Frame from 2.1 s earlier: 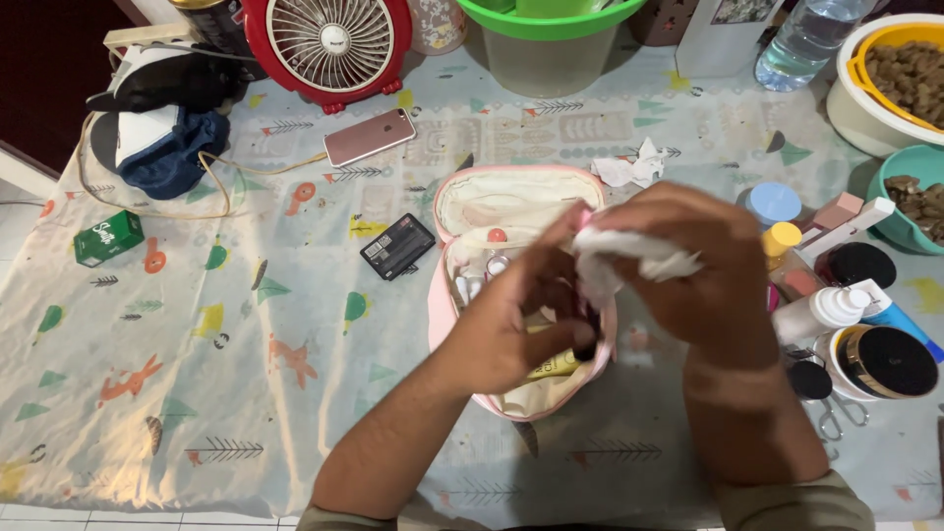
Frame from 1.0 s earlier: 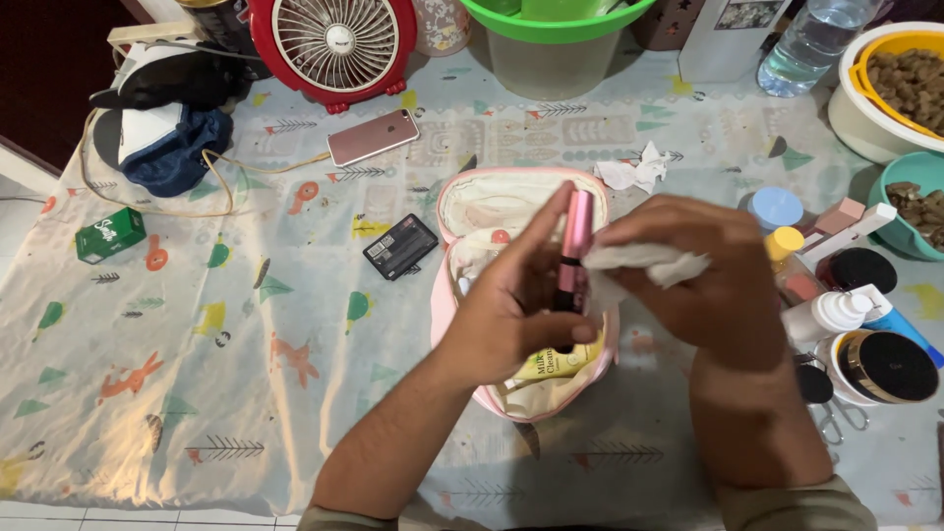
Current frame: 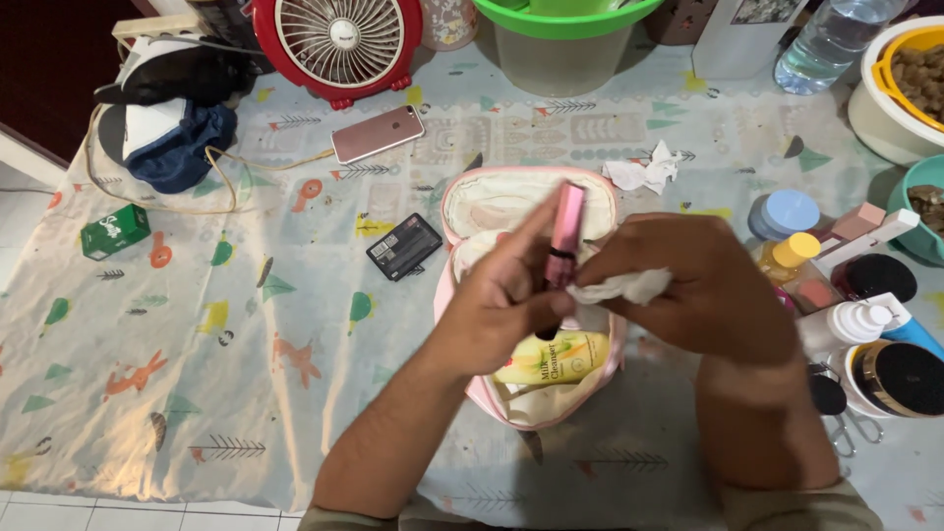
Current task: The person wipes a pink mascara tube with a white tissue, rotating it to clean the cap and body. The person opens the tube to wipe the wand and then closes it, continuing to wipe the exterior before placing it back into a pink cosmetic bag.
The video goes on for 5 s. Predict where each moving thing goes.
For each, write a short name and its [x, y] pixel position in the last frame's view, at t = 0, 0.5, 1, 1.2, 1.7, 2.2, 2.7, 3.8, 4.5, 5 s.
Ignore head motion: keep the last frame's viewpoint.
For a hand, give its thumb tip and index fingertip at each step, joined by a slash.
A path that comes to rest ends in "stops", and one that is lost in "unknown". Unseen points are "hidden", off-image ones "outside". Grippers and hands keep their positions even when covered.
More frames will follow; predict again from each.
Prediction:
pink and black mascara tube: [561, 258] [558, 265] [570, 265] [591, 280] [591, 276] [597, 275] [612, 277] [596, 271] [586, 260] [590, 259]
white tissue: [619, 289] [618, 273] [639, 260] [672, 242] [674, 239] [678, 234] [711, 232] [683, 244] [657, 254] [661, 262]
left hand: [567, 315]/[572, 192] [566, 295]/[572, 204] [566, 281]/[591, 214] [586, 297]/[609, 307] [604, 308]/[619, 262] [597, 324]/[603, 228] [612, 334]/[604, 237] [587, 313]/[613, 237] [581, 314]/[592, 213] [587, 321]/[600, 211]
right hand: [613, 311]/[586, 283] [608, 297]/[581, 256] [604, 277]/[605, 236] [636, 237]/[651, 215] [625, 249]/[646, 210] [622, 233]/[645, 206] [655, 232]/[679, 203] [643, 245]/[661, 222] [622, 267]/[626, 238] [616, 278]/[629, 246]

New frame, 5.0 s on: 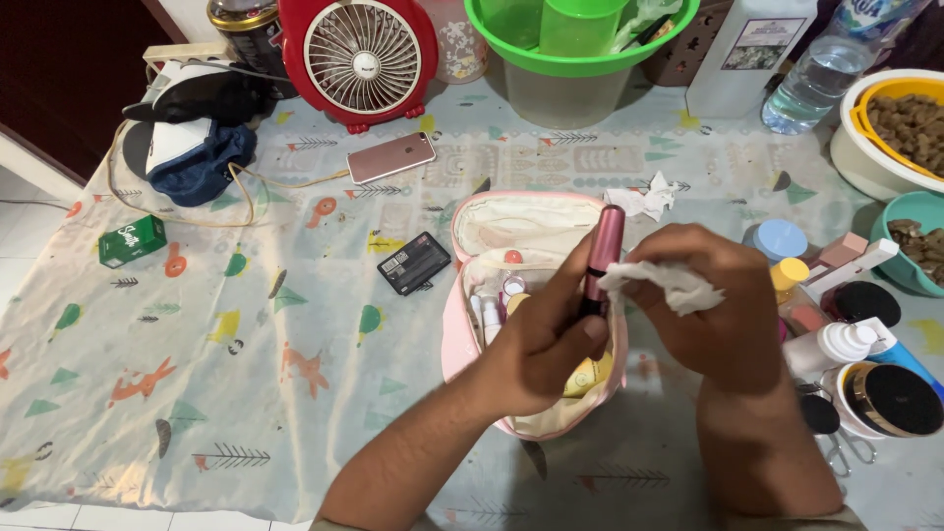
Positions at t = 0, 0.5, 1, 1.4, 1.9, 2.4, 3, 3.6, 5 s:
pink and black mascara tube: [597, 276] [589, 273] [591, 305] [570, 302] [600, 314] [594, 305] [597, 299] [556, 312] [544, 357]
white tissue: [664, 280] [647, 284] [669, 293] [633, 316] [697, 270] [655, 274] [650, 250] [585, 315] [535, 330]
left hand: [594, 334]/[607, 231] [586, 317]/[602, 229] [587, 341]/[585, 227] [556, 343]/[582, 237] [575, 352]/[616, 254] [592, 354]/[611, 242] [602, 357]/[598, 224] [559, 340]/[545, 254] [517, 340]/[548, 332]
right hand: [621, 295]/[634, 265] [604, 279]/[613, 265] [636, 307]/[643, 272] [595, 323]/[597, 296] [673, 263]/[682, 239] [620, 283]/[623, 250] [626, 260]/[626, 228] [561, 306]/[555, 296] [550, 357]/[529, 326]

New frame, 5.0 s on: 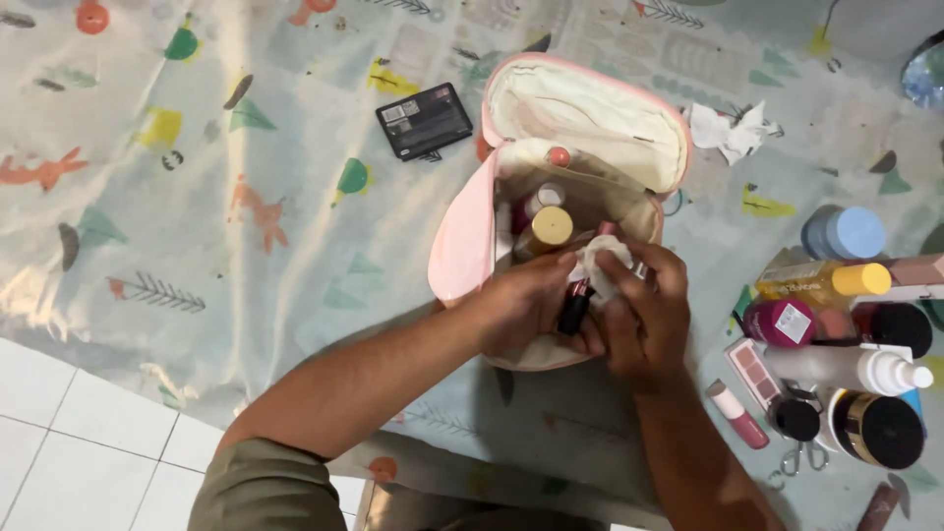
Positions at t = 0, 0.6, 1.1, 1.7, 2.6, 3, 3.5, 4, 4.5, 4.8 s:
pink and black mascara tube: [583, 285] [603, 277] [599, 271] [601, 270] [607, 252] [619, 279] [620, 293] [631, 294] [638, 293] [625, 259]
white tissue: [603, 263] [596, 291] [595, 280] [604, 290] [612, 281] [641, 276] [648, 280] [665, 275] [667, 276] [614, 300]
left hand: [562, 257]/[594, 258] [590, 316]/[615, 235] [581, 288]/[614, 239] [580, 286]/[617, 240] [592, 276]/[619, 224] [591, 308]/[630, 249] [594, 322]/[640, 273] [612, 329]/[658, 262] [620, 342]/[660, 251] [619, 326]/[645, 219]
right hand: [610, 300]/[596, 254] [598, 314]/[601, 295] [584, 296]/[591, 279] [603, 293]/[607, 275] [615, 289]/[618, 260] [644, 282]/[650, 261] [651, 286]/[657, 261] [664, 282]/[674, 263] [676, 274]/[678, 263] [626, 297]/[620, 287]

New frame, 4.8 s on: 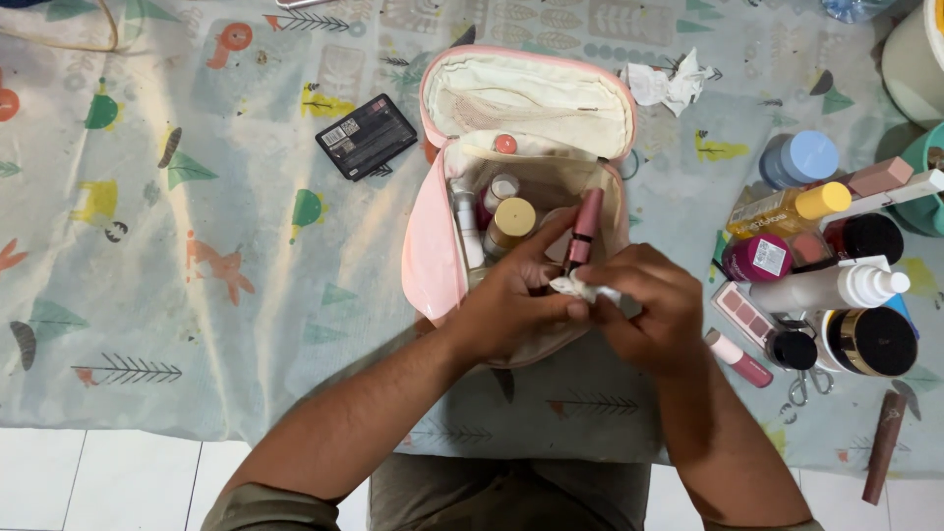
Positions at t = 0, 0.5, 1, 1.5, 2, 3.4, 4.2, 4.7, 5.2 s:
pink and black mascara tube: [580, 246] [580, 248] [575, 243] [590, 257] [583, 246] [586, 254] [595, 257] [581, 272] [588, 262]
white tissue: [580, 289] [581, 289] [583, 292] [575, 298] [578, 298] [576, 304] [583, 289] [566, 309] [592, 285]
left hand: [589, 315]/[591, 202] [580, 301]/[582, 215] [586, 302]/[581, 200] [604, 335]/[595, 218] [594, 328]/[580, 209] [576, 341]/[591, 214] [592, 355]/[589, 225] [559, 343]/[588, 237] [567, 332]/[593, 235]
right hand: [592, 283]/[583, 276] [600, 282]/[582, 265] [589, 288]/[581, 274] [588, 292]/[581, 282] [593, 290]/[594, 279] [583, 299]/[589, 292] [598, 285]/[595, 273] [581, 314]/[577, 298] [597, 292]/[596, 268]

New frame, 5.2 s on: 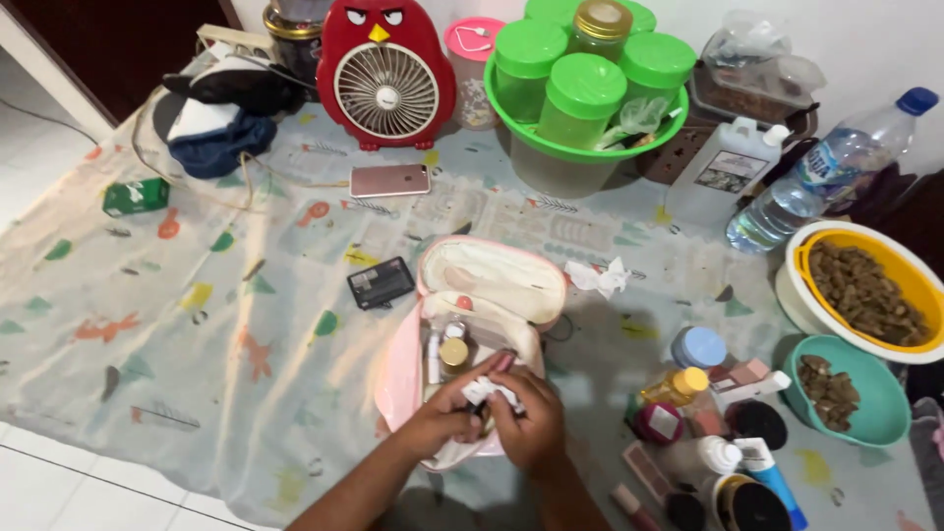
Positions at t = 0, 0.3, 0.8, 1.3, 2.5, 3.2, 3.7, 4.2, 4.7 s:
pink and black mascara tube: [494, 378] [489, 381] [500, 367] [497, 351] [490, 357] [481, 360] [487, 360] [492, 355] [483, 364]
white tissue: [488, 392] [487, 390] [505, 366] [494, 363] [475, 373] [496, 356] [475, 370] [473, 368] [495, 357]
left hand: [471, 432]/[501, 358] [485, 406]/[503, 355] [493, 373]/[516, 336] [486, 376]/[513, 333] [459, 336]/[510, 337] [443, 329]/[508, 332] stops
right hand: [493, 399]/[491, 379] [494, 399]/[489, 378] [510, 380]/[510, 362] [502, 374]/[499, 355] [490, 386]/[483, 367] [504, 366]/[505, 349] [490, 385]/[485, 363] [492, 382]/[484, 363] [508, 373]/[505, 350]

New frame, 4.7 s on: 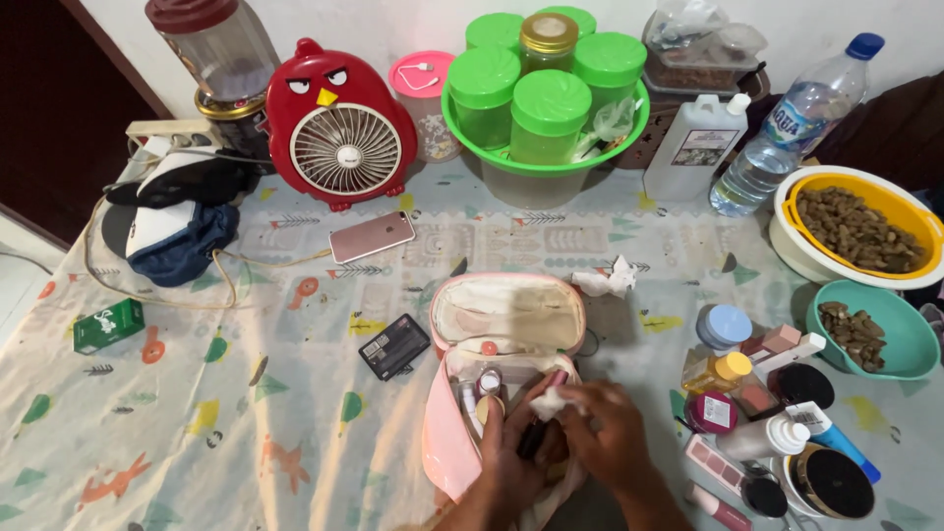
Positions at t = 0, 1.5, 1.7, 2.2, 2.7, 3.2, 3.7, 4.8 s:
white tissue: [550, 403] [567, 384] [528, 453] [538, 411] [543, 403] [550, 400] [561, 389] [556, 395]
left hand: [493, 392]/[562, 376] [495, 396]/[549, 370] [501, 405]/[545, 372] [511, 406]/[555, 384] [519, 406]/[560, 398] [509, 399]/[558, 376] [516, 401]/[563, 399] [509, 398]/[551, 421]
right hand: [569, 416]/[559, 393] [577, 402]/[574, 379] [540, 464]/[536, 457] [554, 430]/[553, 416] [559, 421]/[557, 400] [562, 415]/[557, 389] [569, 398]/[566, 378] [563, 407]/[558, 387]

